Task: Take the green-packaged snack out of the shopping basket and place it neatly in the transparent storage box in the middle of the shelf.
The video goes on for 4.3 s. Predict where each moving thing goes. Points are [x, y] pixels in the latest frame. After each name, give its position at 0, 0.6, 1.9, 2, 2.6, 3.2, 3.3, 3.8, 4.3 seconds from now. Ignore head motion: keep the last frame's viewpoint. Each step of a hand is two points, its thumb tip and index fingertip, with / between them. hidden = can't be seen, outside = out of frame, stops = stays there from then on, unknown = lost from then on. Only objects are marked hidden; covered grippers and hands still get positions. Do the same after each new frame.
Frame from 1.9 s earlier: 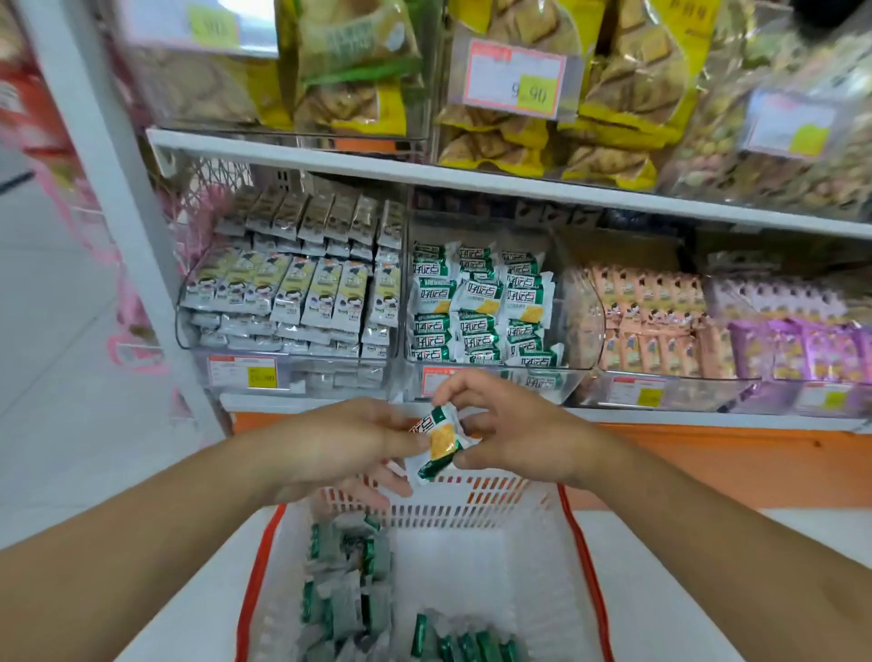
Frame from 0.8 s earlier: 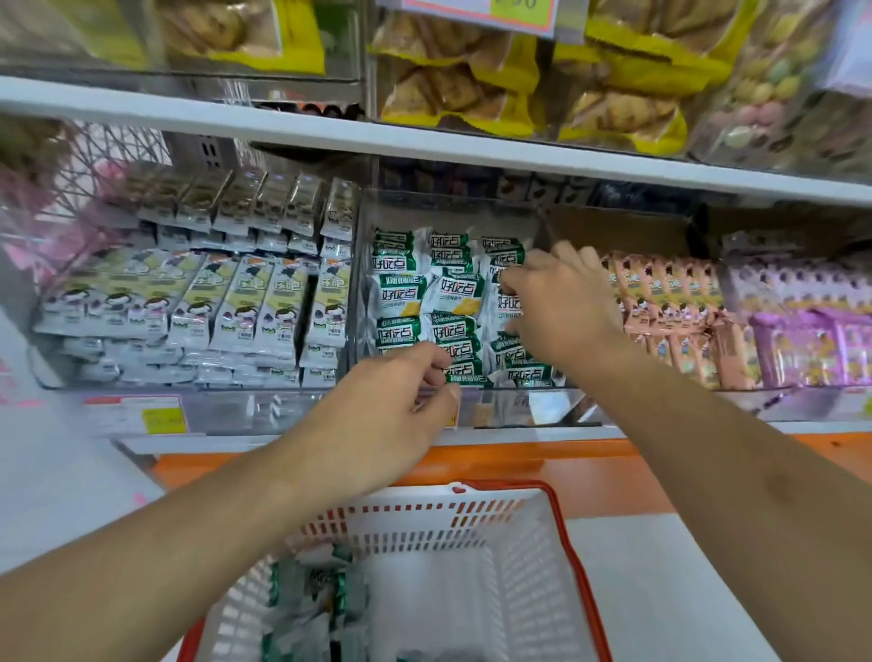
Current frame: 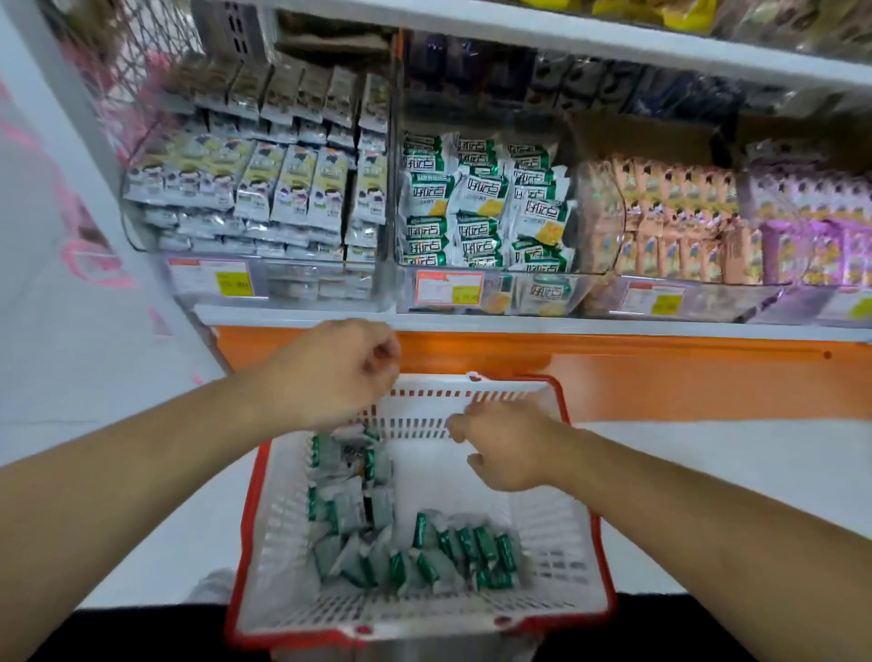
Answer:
green and white snack packet: hidden [477, 541] [490, 202] [483, 201] [482, 211] stops
green and white snack packet: hidden hidden hidden hidden hidden hidden [453, 540] [443, 475] [461, 307]
left hand: [397, 365]/[400, 360] [336, 463]/[320, 440] [470, 225]/[451, 182] [469, 240]/[458, 197] [467, 251]/[472, 221] [301, 443]/[301, 418] [308, 442]/[304, 416] [359, 435]/[339, 438] [461, 300]/[449, 286]
right hand: [475, 451]/[465, 435] [494, 535]/[487, 521] [483, 211]/[495, 178] [477, 213]/[487, 180] [503, 230]/[507, 203] [467, 535]/[454, 510] [466, 551]/[459, 526] [450, 473]/[429, 439] [464, 319]/[473, 275]

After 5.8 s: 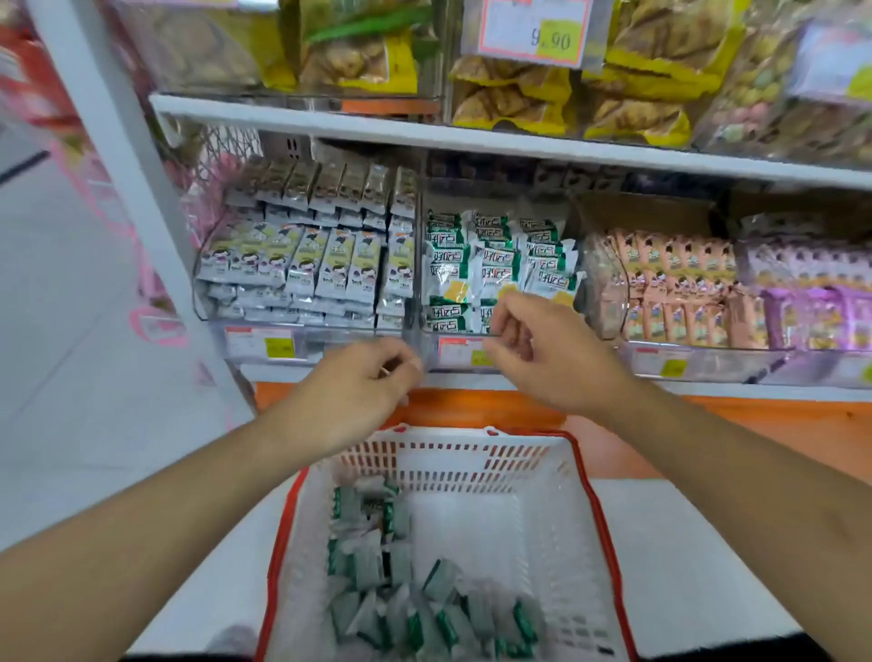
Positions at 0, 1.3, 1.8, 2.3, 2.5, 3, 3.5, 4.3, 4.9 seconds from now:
green and white snack packet: [440, 580] [422, 536] [471, 405] [531, 303] [564, 286] [566, 295] [555, 297] stops
green and white snack packet: hidden hidden hidden hidden hidden hidden [579, 597] [501, 605] [471, 418]
left hand: [421, 359]/[423, 380] [373, 476]/[371, 485] [470, 417]/[469, 380] [530, 300]/[524, 287] [564, 280]/[559, 269] [569, 294]/[564, 274] [518, 359]/[528, 350] [365, 487]/[345, 472] [477, 442]/[473, 437]
right hand: [486, 345]/[499, 340] [435, 549]/[428, 528] [470, 442]/[451, 372] [566, 311]/[591, 237] [576, 326]/[615, 245] [579, 331]/[613, 246] [581, 356]/[584, 343] [517, 627]/[513, 610] [493, 436]/[469, 394]

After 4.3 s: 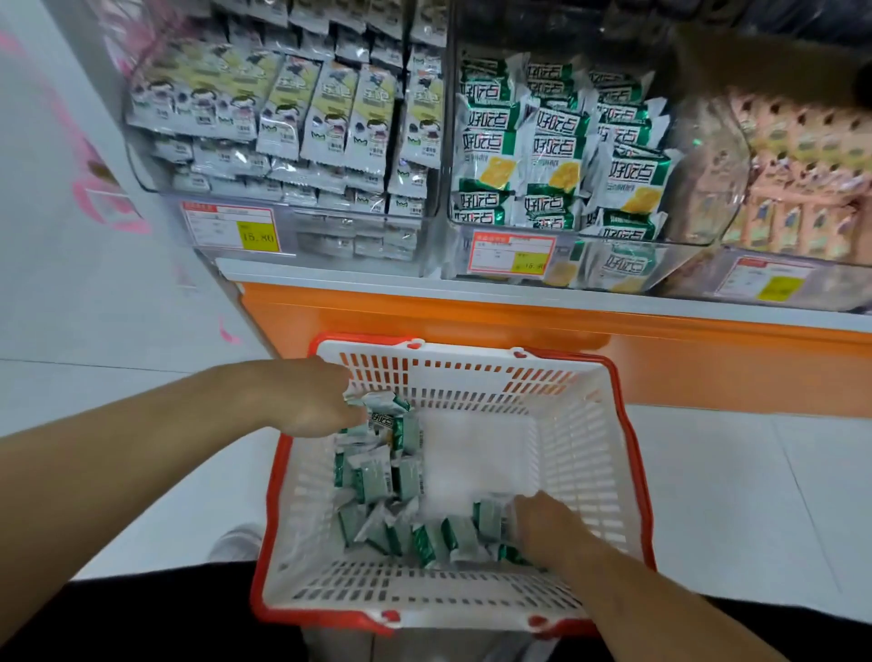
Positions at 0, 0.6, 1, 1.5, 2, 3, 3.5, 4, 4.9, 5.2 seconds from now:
green and white snack packet: [514, 520] [524, 341] [561, 218] [563, 164] [558, 175] stops
green and white snack packet: hidden hidden hidden hidden hidden [404, 468] [441, 395] [532, 252] [482, 167] [485, 169]
left hand: [374, 406]/[351, 386] [524, 371]/[516, 362] [545, 239]/[523, 239] [511, 237]/[525, 182] [485, 251]/[510, 218] [378, 450]/[360, 386] [435, 412]/[413, 395] [537, 262]/[537, 209] [473, 236]/[493, 185] [442, 268]/[454, 259]
right hand: [527, 540]/[524, 523] [543, 363]/[516, 305] [540, 259]/[539, 195] [557, 183]/[557, 143] [579, 202]/[577, 171] [404, 498]/[416, 477] [421, 416]/[425, 374] [535, 279]/[550, 220] [476, 183]/[486, 138] [520, 193]/[531, 177]

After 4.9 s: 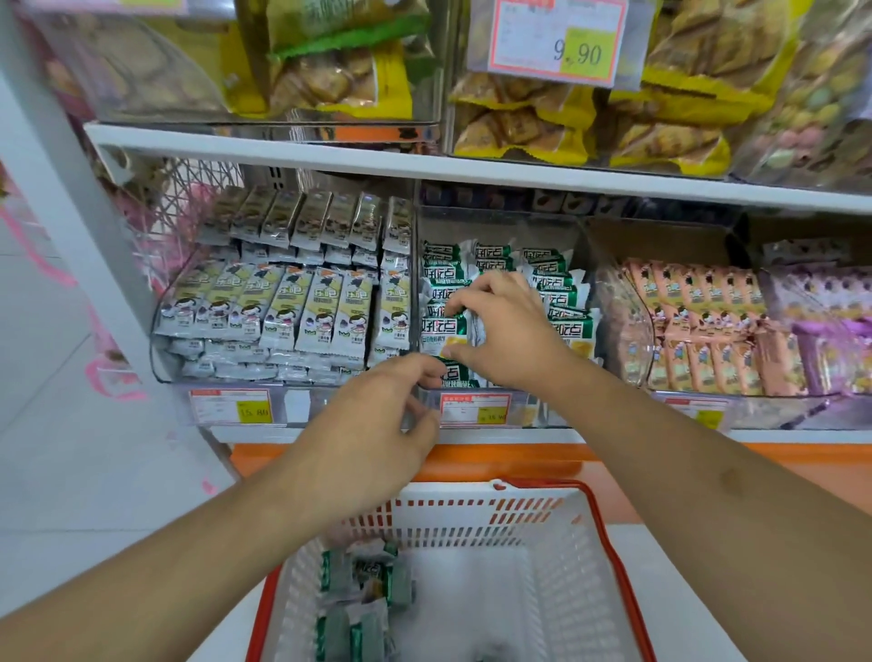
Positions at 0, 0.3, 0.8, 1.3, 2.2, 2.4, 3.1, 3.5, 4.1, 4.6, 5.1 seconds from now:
green and white snack packet: hidden hidden hidden [377, 614] [517, 402] [540, 355] [584, 355] stops
green and white snack packet: hidden hidden hidden hidden hidden hidden hidden outside outside [480, 628] [483, 498]
left hand: [438, 405]/[452, 362] [413, 437]/[423, 429] [333, 582]/[307, 506] [351, 590]/[311, 506] [518, 414]/[501, 383] [543, 358]/[533, 330] [592, 361]/[583, 328] [553, 428]/[559, 410] [347, 566]/[340, 545] [384, 569]/[355, 576] [479, 492]/[469, 471]
right hand: [440, 348]/[446, 313] [474, 369]/[480, 357] outside/[378, 602] [384, 645]/[378, 607] [519, 398]/[536, 388] [592, 319]/[595, 288] [614, 321]/[614, 287] [636, 349]/[633, 353] outside/[480, 624] [483, 635]/[473, 590] [506, 532]/[493, 475]

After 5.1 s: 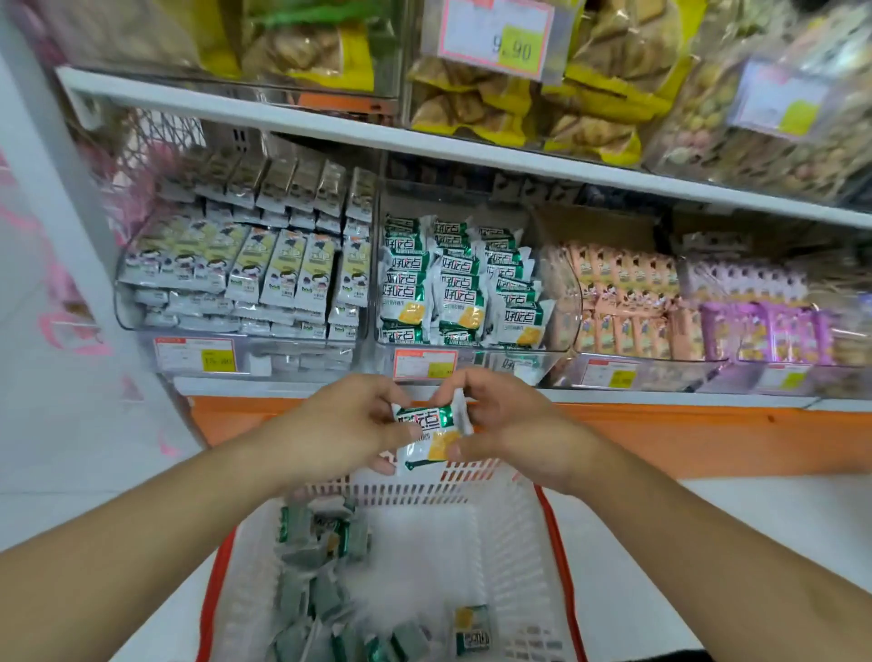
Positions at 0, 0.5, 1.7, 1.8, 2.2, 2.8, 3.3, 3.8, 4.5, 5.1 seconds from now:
green and white snack packet: [429, 435] [473, 300] [464, 320] stops
green and white snack packet: [471, 629] [471, 629] [471, 629] [471, 629] [460, 641] [415, 469] [409, 354] [404, 305] [404, 312] [404, 312]
left hand: [425, 428]/[418, 413] [424, 343]/[429, 299] [315, 471]/[304, 461] [301, 483]/[279, 465] [301, 504]/[273, 479] [384, 477]/[369, 466] [427, 373]/[409, 366] [383, 377]/[399, 330] [357, 391]/[367, 372] [302, 520]/[251, 445]
right hand: [447, 460]/[438, 414] [469, 308]/[473, 278] [446, 538]/[433, 524] [458, 569]/[452, 555] [471, 638]/[468, 617] [430, 482]/[417, 454] [419, 374]/[396, 332] [401, 307]/[404, 284] [426, 343]/[437, 337] [438, 602]/[409, 555]

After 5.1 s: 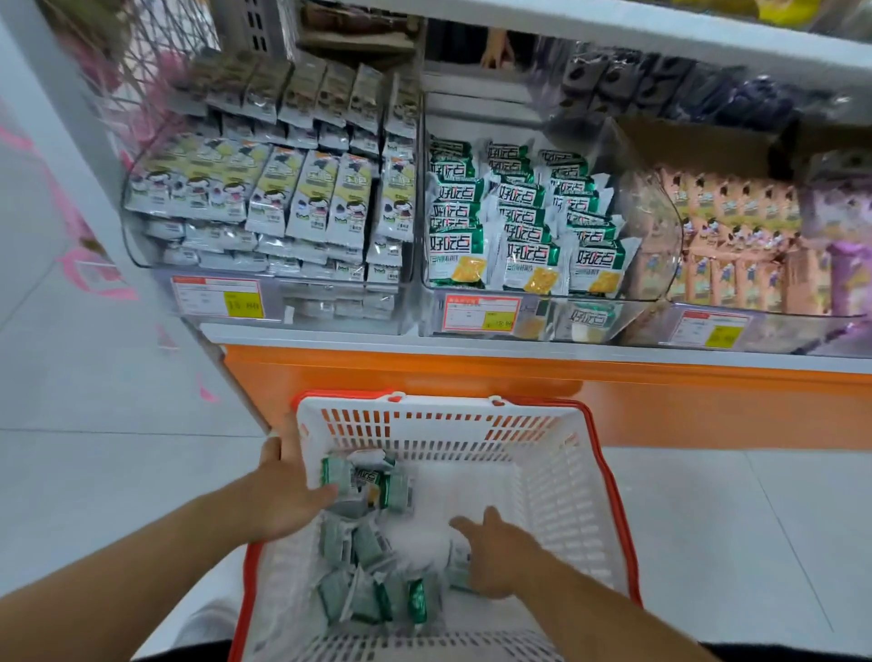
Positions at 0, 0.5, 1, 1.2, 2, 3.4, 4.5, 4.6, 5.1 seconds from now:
green and white snack packet: [459, 564] [460, 593] [449, 545] [443, 463] [659, 194] [609, 283] [609, 283] [609, 283] hidden
green and white snack packet: [420, 599] [420, 599] [420, 599] [420, 599] [420, 599] [420, 599] [476, 398] [510, 356] [559, 249]
left hand: [342, 479]/[287, 399] [354, 485]/[290, 400] [321, 473]/[303, 413] [402, 418]/[374, 453] [547, 259]/[550, 216] [325, 464]/[293, 416] [465, 384]/[451, 382] [487, 350]/[465, 356] [509, 273]/[522, 226]
right hand: [483, 565]/[451, 514] [460, 603]/[468, 569] [451, 536]/[454, 519] [460, 453]/[436, 423] [628, 240]/[628, 168] [423, 534]/[414, 502] [462, 410]/[448, 362] [490, 358]/[498, 303] [539, 255]/[528, 230]

